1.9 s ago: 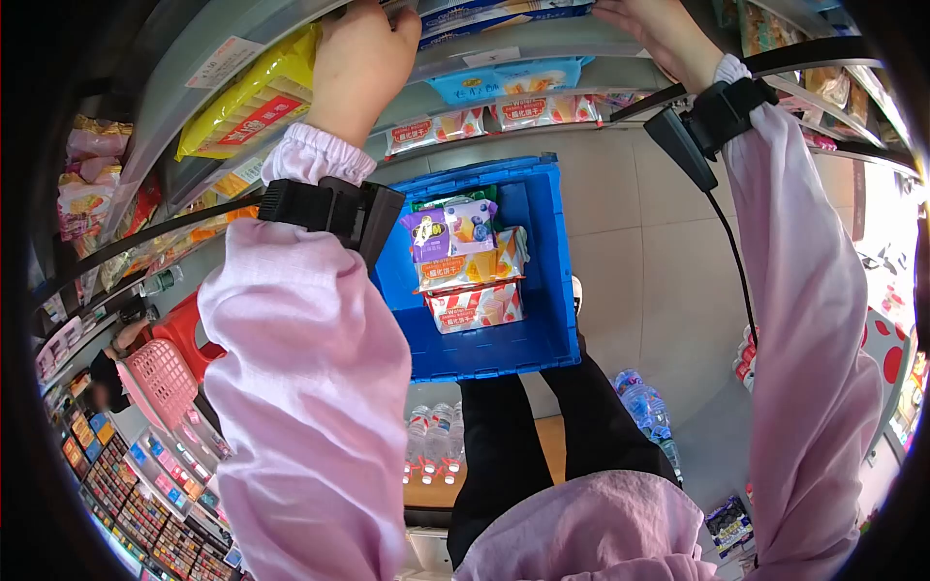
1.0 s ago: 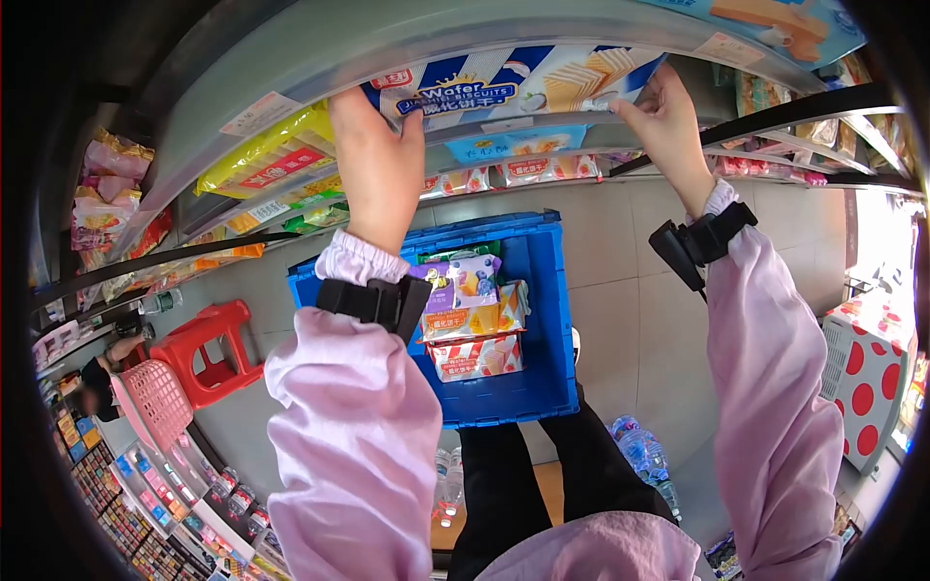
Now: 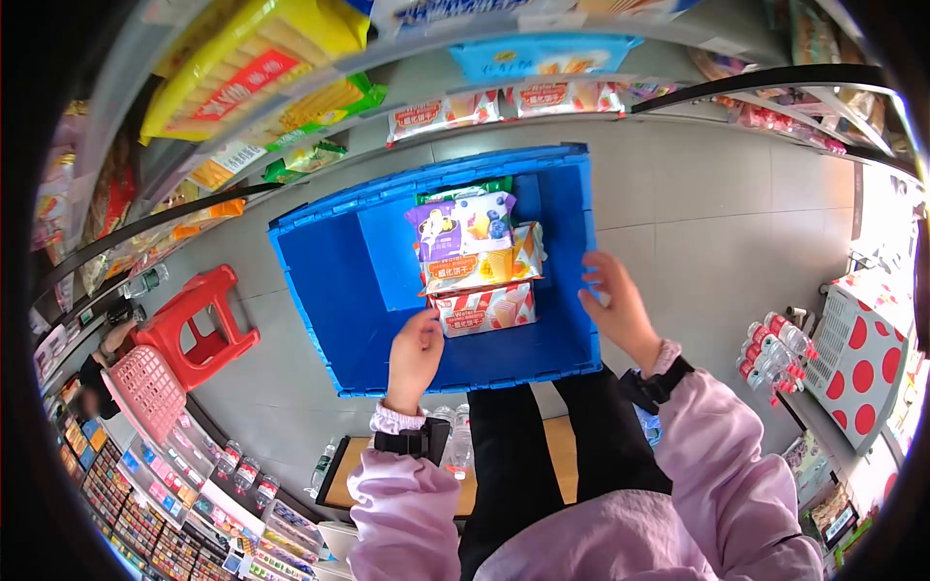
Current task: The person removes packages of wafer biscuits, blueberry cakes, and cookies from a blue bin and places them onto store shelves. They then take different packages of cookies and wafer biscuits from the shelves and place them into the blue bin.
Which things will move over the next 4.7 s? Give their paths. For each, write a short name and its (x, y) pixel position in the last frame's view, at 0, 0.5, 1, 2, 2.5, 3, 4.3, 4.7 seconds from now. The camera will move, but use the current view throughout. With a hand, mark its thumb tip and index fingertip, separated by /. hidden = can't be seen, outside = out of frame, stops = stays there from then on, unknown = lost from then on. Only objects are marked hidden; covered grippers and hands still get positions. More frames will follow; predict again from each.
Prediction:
red striped strawberry wafer pack: (484, 309) (484, 309) (484, 309) (484, 309) (484, 309) (478, 313) (444, 478) (417, 575)
left hand: (438, 333)/(435, 312) (428, 241)/(421, 237) (428, 267)/(414, 257) (414, 266)/(421, 265) (428, 307)/(422, 304) (444, 317)/(442, 319) (364, 491)/(363, 474) (320, 571)/(316, 547)
right hand: (584, 291)/(591, 253) (496, 240)/(506, 229) (525, 259)/(543, 234) (545, 249)/(537, 248) (531, 309)/(544, 294) (516, 304)/(524, 307) (567, 484)/(577, 479) outside/(576, 576)

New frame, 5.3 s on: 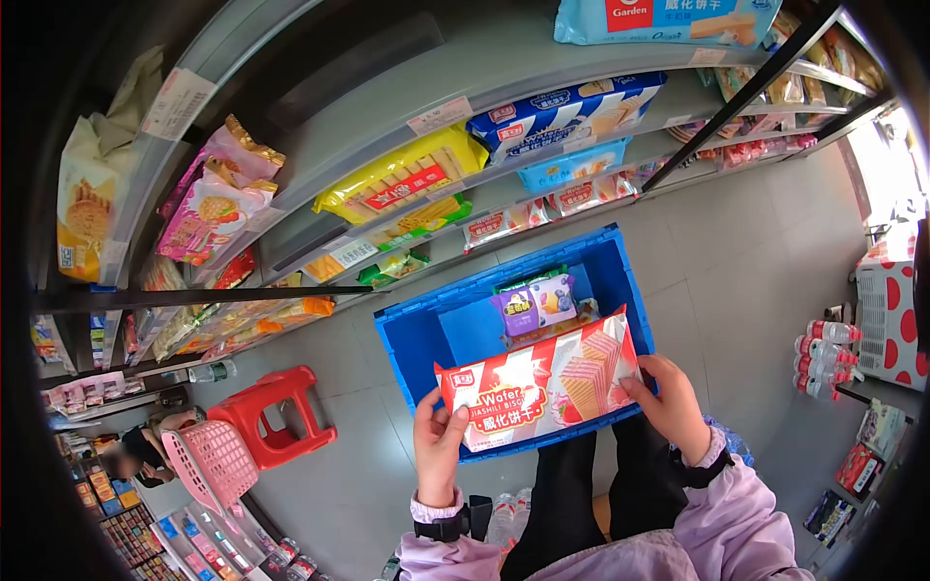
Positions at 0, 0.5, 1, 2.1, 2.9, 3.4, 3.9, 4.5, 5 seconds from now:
red striped strawberry wafer pack: (539, 385) (536, 373) (520, 387) (642, 332) (809, 221) (853, 190) hidden hidden hidden
left hand: (462, 410)/(445, 386) (465, 404)/(454, 384) (432, 424)/(411, 386) (530, 380)/(503, 337) (769, 262)/(723, 227) (823, 242)/(781, 209) unknown
right hand: (628, 384)/(635, 368) (627, 373)/(633, 355) (643, 393)/(651, 372) (745, 347)/(746, 329) (857, 245)/(849, 229) (891, 218)/(879, 198) unknown

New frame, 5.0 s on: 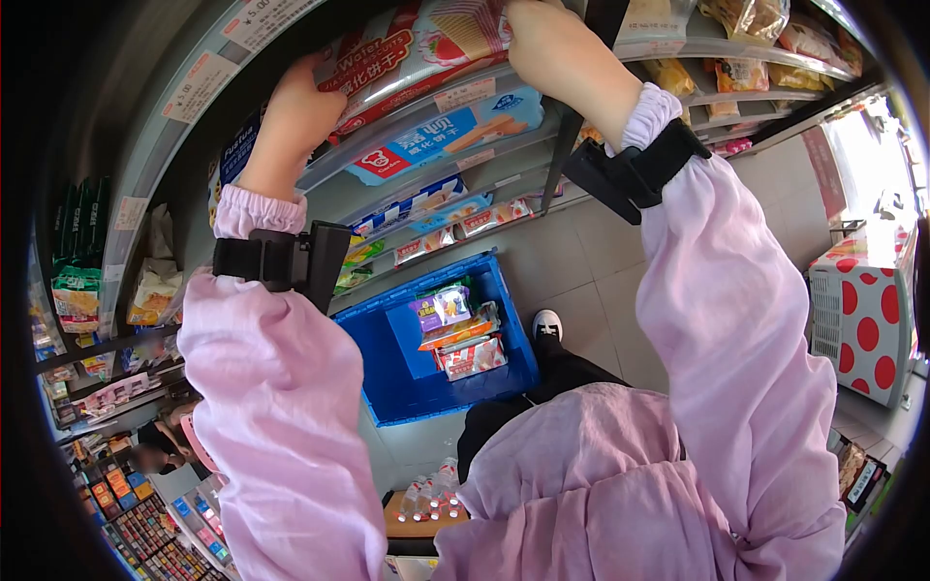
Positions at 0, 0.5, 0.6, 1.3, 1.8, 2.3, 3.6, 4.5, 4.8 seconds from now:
red striped strawberry wafer pack: (414, 54) (390, 37) (387, 44) (324, 75) (317, 108) (320, 113) (253, 336) (444, 334) (454, 333)
left hand: (327, 93)/(321, 53) (320, 97)/(295, 54) (318, 101)/(294, 55) (269, 152)/(222, 109) (282, 168)/(234, 127) (284, 184)/(241, 137) (247, 377)/(212, 327) (368, 390)/(330, 349) (388, 390)/(360, 345)
right hand: (526, 36)/(519, 21) (535, 24)/outside (537, 32)/outside (538, 48)/outside (548, 70)/(538, 15) (542, 93)/(532, 28) (495, 318)/(480, 222) (570, 335)/(574, 286) (578, 324)/(591, 266)

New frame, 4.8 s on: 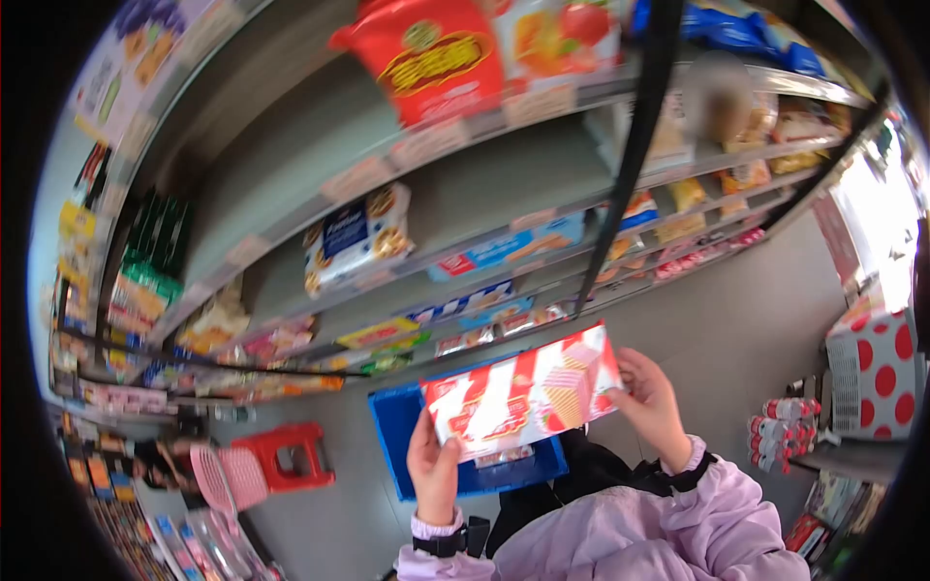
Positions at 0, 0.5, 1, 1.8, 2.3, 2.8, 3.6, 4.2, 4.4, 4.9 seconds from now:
red striped strawberry wafer pack: (522, 392) (486, 428) (424, 437) (372, 389) (421, 429) (489, 453) stops
white and blue Fustua cookie pack: (357, 238) (357, 238) (357, 238) (357, 238) (357, 238) (357, 238) (357, 238) (357, 241) (331, 266) (251, 154)
left hand: (456, 440)/(432, 405) (436, 466)/(419, 435) (380, 473)/(365, 444) (318, 400)/(320, 374) (377, 433)/(372, 423) (463, 456)/(460, 452) (442, 448)/(442, 438) (311, 269)/(308, 260) (284, 310)/(283, 294) (184, 226)/(192, 205)
right hand: (610, 393)/(620, 349) (578, 413)/(577, 386) (511, 432)/(512, 406) (472, 372)/(472, 346) (479, 408)/(478, 399) (514, 442)/(514, 438) (462, 443)/(461, 437) (377, 247)/(396, 223) (341, 289)/(361, 254) (266, 165)/(293, 120)

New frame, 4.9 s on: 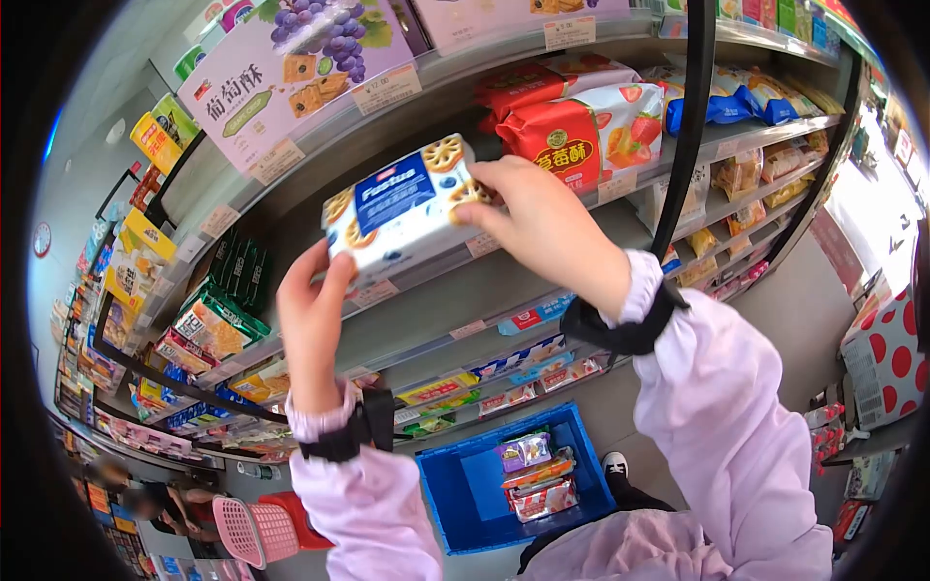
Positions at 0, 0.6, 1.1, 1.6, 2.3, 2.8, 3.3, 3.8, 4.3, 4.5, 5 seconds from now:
purple blueberry cake pack: (523, 452) (523, 452) (523, 452) (523, 452) (531, 494) (536, 495) stops
white and blue Fustua cookie pack: (403, 206) (433, 205) hidden hidden hidden hidden hidden hidden (386, 217) stops
green scallion cracker pack: (512, 435) (512, 435) (512, 435) (512, 435) (512, 435) (512, 435) (518, 440) (484, 474) (347, 408) (276, 278) (301, 257)
left hand: (344, 256)/(336, 241) (366, 218)/(369, 212) (479, 485)/(478, 476) (498, 480)/(496, 476) (516, 503)/(506, 496) (518, 499)/(517, 496) (510, 452)/(508, 451) (484, 505)/(477, 500) (327, 425)/(308, 399) (230, 322)/(205, 292) (264, 280)/(252, 257)
right hand: (467, 215)/(478, 186) (515, 211)/(502, 193) (554, 471)/(549, 459) (551, 458)/(551, 449) (552, 490)/(557, 484) (559, 485)/(561, 483) (534, 445)/(542, 441) (534, 485)/(538, 475) (437, 414)/(427, 365) (321, 305)/(308, 235) (331, 259)/(319, 227)

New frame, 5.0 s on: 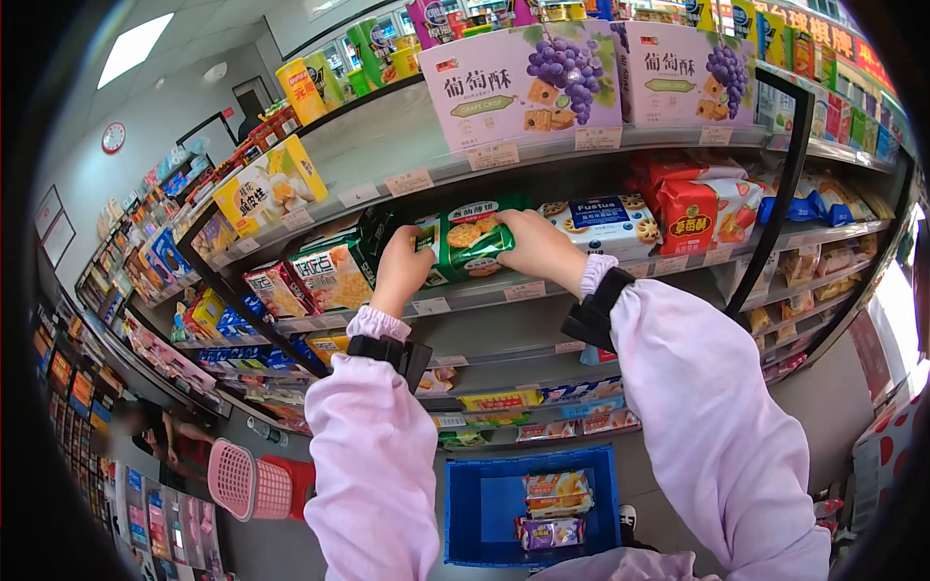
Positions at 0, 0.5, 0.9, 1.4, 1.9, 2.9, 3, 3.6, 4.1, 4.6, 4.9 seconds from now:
orange striped wafer pack: (558, 492) (558, 492) (558, 492) (555, 487) (554, 522) (553, 506) stops
green scallion cracker pack: (465, 241) (480, 224) hidden hidden hidden hidden hidden hidden (477, 224) (477, 224) hidden
green scallion cracker pack: hidden hidden (549, 463) (549, 463) (549, 463) (552, 473) (551, 473) (550, 473) (522, 488) (468, 332) (468, 231)
left hand: (423, 250)/(412, 226) (437, 233)/(424, 208) (531, 490)/(533, 483) (532, 486)/(528, 487) (530, 528)/(524, 522) (533, 486)/(532, 479) (533, 483)/(532, 477) (530, 489)/(529, 485) (500, 525)/(496, 515) (394, 351)/(373, 322) (425, 255)/(411, 232)
right hand: (507, 250)/(500, 221) (527, 237)/(510, 211) (590, 485)/(587, 479) (576, 484)/(583, 480) (583, 520)/(589, 515) (566, 483)/(569, 475) (566, 481)/(569, 472) (567, 484)/(566, 475) (567, 512)/(572, 502) (540, 355)/(567, 281) (510, 235)/(536, 203)

